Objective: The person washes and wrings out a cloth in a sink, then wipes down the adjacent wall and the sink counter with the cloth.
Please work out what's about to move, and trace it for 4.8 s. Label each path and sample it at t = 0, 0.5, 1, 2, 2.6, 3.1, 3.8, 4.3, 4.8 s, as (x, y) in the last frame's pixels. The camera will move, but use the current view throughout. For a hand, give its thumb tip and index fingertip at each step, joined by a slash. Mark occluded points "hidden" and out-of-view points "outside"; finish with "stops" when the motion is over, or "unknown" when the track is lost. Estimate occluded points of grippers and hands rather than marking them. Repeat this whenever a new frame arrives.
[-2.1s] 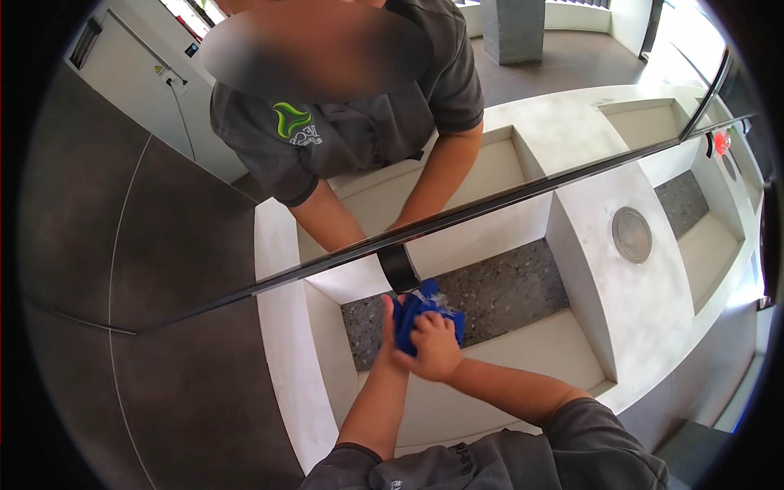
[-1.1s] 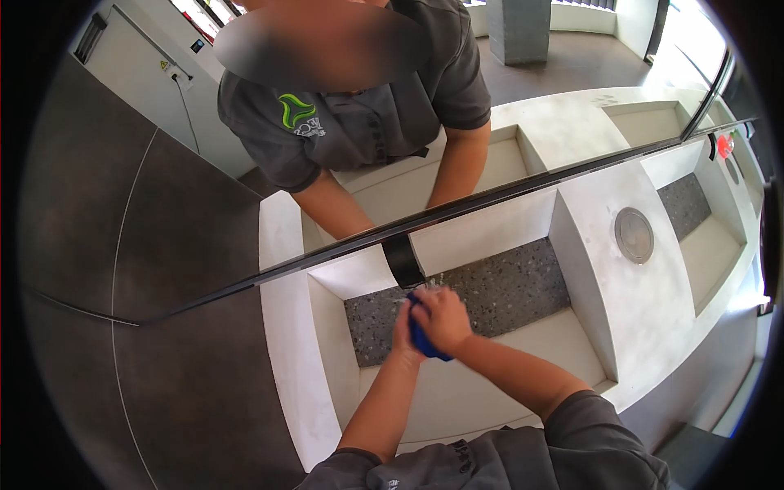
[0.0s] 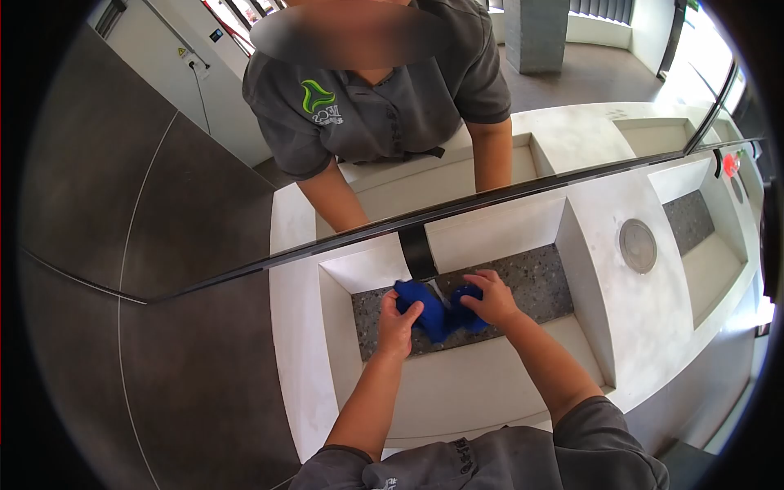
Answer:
blue cloth: (436, 311) (441, 311) (455, 311) (481, 304) (448, 311) (457, 315) (471, 305) stops
left hand: (422, 303)/(409, 288) (404, 303)/(396, 282) (431, 321)/(429, 314) (425, 281)/(439, 282) (425, 271)/(433, 269) (413, 267)/(429, 260) (404, 308)/(436, 304) (403, 296)/(418, 289) (414, 281)/(435, 276)
right hand: (463, 303)/(467, 279) (466, 299)/(466, 288) (465, 304)/(467, 286) (420, 287)/(428, 286) (426, 264)/(426, 249) (423, 295)/(434, 251) (417, 299)/(423, 285) (410, 313)/(415, 305) (418, 285)/(425, 282)

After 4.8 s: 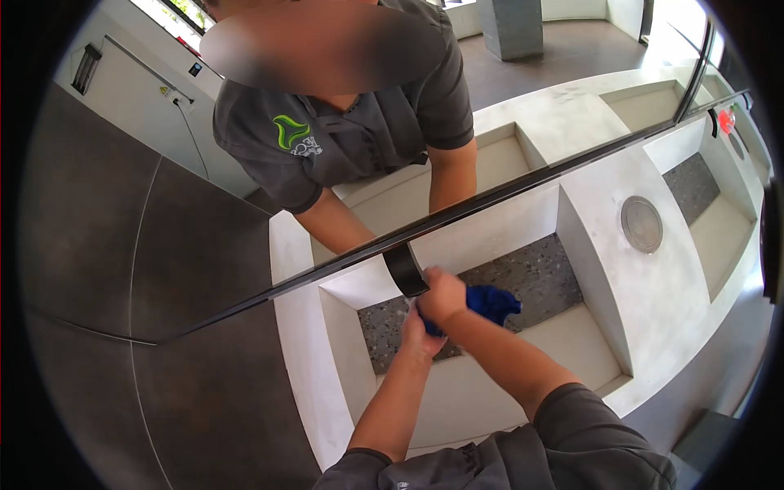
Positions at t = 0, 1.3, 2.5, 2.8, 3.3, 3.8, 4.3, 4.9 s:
blue cloth: (472, 307) (461, 300) (459, 311) (451, 309) (434, 323) (453, 320) (430, 334) (441, 322)
left hand: (412, 294)/(432, 288) (412, 302)/(435, 302) (414, 306)/(436, 298) (405, 310)/(429, 308) (384, 304)/(401, 293) (412, 305)/(424, 293) (391, 305)/(420, 303) (417, 310)/(433, 305)
right hand: (416, 299)/(422, 294) (448, 300)/(453, 283) (407, 305)/(417, 300) (403, 343)/(411, 334) (448, 309)/(454, 295) (454, 317)/(452, 293) (411, 379)/(400, 367) (409, 339)/(417, 335)

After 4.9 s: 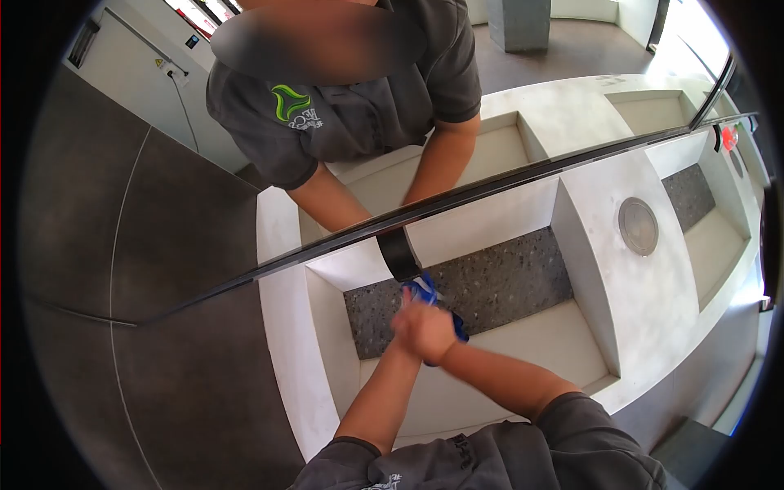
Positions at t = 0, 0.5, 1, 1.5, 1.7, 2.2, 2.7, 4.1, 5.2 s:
blue cloth: (431, 309) (422, 313) (420, 303) (425, 323) (434, 305) (405, 307) (431, 285) (431, 306) (439, 371)
left hand: (407, 294)/(423, 291) (379, 280)/(401, 273) (392, 283)/(424, 278) (408, 287)/(425, 282) (394, 278)/(407, 273) (384, 280)/(414, 274) (367, 289)/(369, 285) (371, 346)/(370, 335) (473, 374)/(442, 321)
right hand: (398, 325)/(406, 321) (426, 300)/(425, 280) (415, 323)/(414, 305) (408, 290)/(424, 283) (435, 262)/(449, 258) (381, 346)/(371, 324) (450, 268)/(469, 251) (478, 294)/(455, 272) (440, 413)/(399, 402)

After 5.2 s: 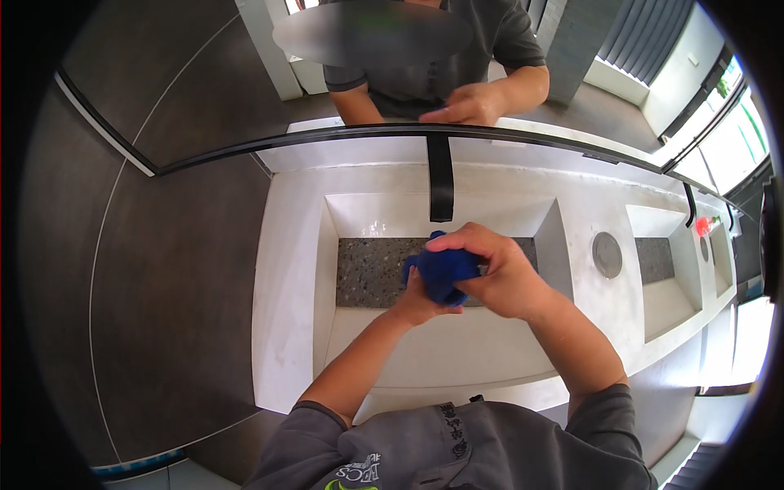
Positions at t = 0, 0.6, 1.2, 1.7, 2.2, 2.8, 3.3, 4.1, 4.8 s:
blue cloth: (446, 273) (476, 268) (430, 274) (423, 286) (419, 284) (414, 274) (410, 292) (420, 283) (422, 295)
left hand: (459, 307)/(442, 253) (429, 305)/(434, 277) (422, 281)/(430, 239) (392, 256)/(427, 237) (377, 240)/(429, 240) (402, 246)/(409, 248) (400, 263)/(398, 265) (376, 243)/(398, 231) (426, 278)/(419, 265)
right hand: (461, 280)/(438, 247) (531, 259)/(537, 218) (474, 298)/(469, 276) (460, 295)/(421, 289) (470, 275)/(407, 270) (416, 308)/(431, 253) (410, 327)/(424, 268) (442, 304)/(415, 309) (418, 327)/(421, 304)

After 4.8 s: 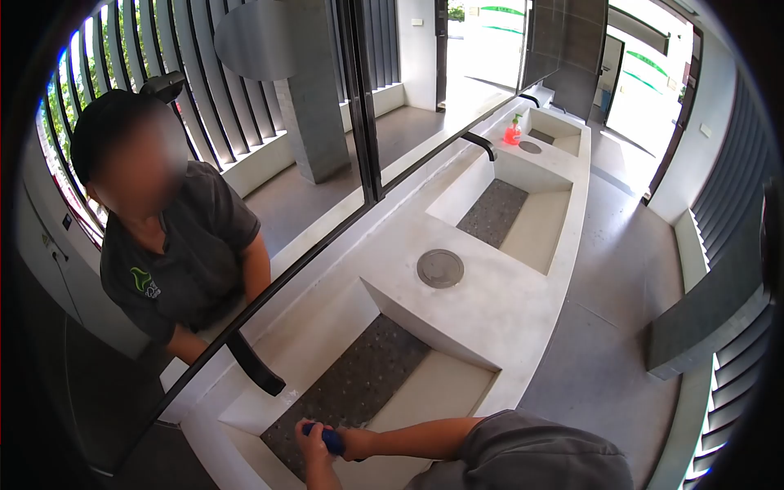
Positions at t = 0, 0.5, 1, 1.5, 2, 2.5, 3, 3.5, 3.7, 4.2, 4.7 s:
blue cloth: (328, 439) (334, 448) (339, 444) (299, 462) (311, 459) (338, 443) (324, 447) (323, 453) (323, 457) (326, 439) (336, 444)
left hand: (320, 426)/(307, 421) (316, 437)/(314, 436) (317, 435)/(315, 432) (255, 448)/(248, 409) (296, 440)/(279, 436) (333, 430)/(325, 430) (316, 436)/(304, 431) (300, 448)/(305, 445) (305, 453)/(307, 451) (336, 457)/(328, 455) (360, 461)/(354, 459)
right hand: (346, 461)/(335, 443) (356, 461)/(326, 434) (360, 455)/(334, 430) (312, 463)/(308, 476) (324, 474)/(320, 475) (347, 460)/(343, 447) (341, 460)/(330, 441) (346, 453)/(310, 427) (347, 456)/(310, 431) (319, 419)/(320, 434) (322, 416)/(317, 429)

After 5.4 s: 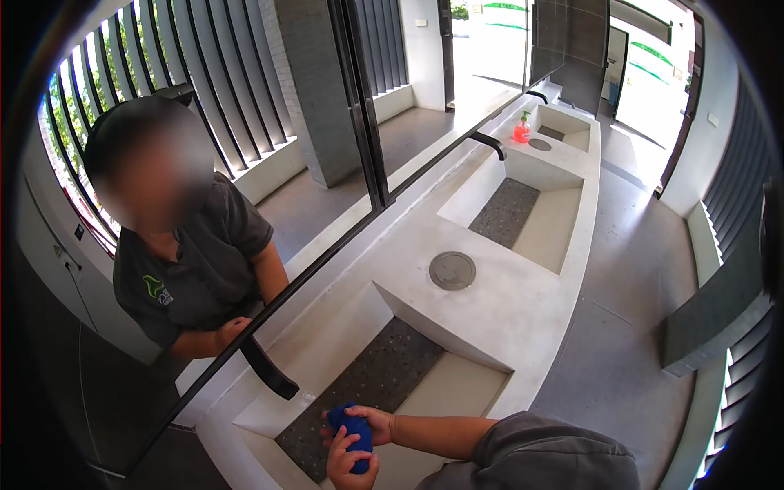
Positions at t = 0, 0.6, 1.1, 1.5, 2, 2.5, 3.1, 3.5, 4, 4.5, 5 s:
blue cloth: (353, 436) (341, 425) (335, 432) (327, 447) (325, 466) (355, 466) (352, 460) (350, 456) (333, 462) (347, 442) (350, 438)
left hand: (375, 456)/(368, 455) (346, 451)/(332, 446) (305, 444)/(310, 436) (304, 438)/(315, 428) (317, 449)/(325, 444) (365, 458)/(366, 453) (381, 450)/(383, 447) (349, 445)/(355, 436) (324, 451)/(335, 452) (360, 458)/(353, 453) (371, 458)/(366, 456)
right hand: (346, 411)/(323, 416) (333, 404)/(330, 391) (329, 410)/(330, 399) (323, 444)/(317, 431) outside outside outside (377, 489)/(370, 483) (367, 476)/(355, 477) (359, 451)/(342, 420) (343, 418)/(334, 433)

